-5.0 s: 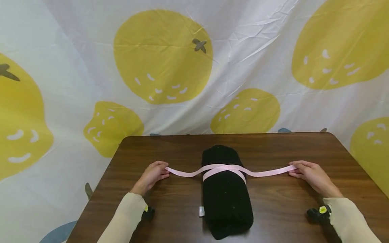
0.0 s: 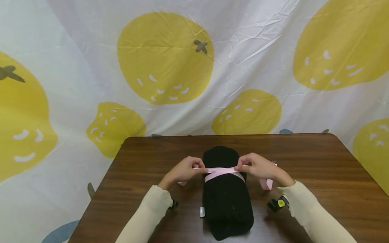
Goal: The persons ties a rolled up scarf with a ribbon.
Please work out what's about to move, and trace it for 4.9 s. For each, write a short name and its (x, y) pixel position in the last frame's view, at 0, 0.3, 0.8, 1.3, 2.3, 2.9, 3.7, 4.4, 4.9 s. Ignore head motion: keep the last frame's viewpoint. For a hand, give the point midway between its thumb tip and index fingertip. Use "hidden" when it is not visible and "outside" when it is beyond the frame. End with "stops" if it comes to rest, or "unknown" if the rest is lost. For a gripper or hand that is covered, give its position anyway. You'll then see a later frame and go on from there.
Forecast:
left hand: (207, 169) (205, 171) (205, 174) (205, 175) (206, 175) (206, 173) (204, 168) (204, 163) (206, 159)
right hand: (237, 168) (240, 171) (243, 175) (244, 177) (244, 177) (244, 172) (243, 169) (242, 167) (240, 164)

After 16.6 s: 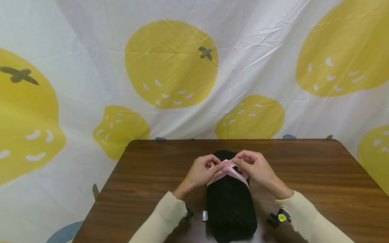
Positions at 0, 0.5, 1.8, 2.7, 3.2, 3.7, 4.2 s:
left hand: (223, 164) (225, 165) (217, 175) (212, 166) (210, 163) (207, 162) (205, 162)
right hand: (234, 159) (237, 163) (242, 165) (247, 164) (250, 163) (252, 162) (254, 162)

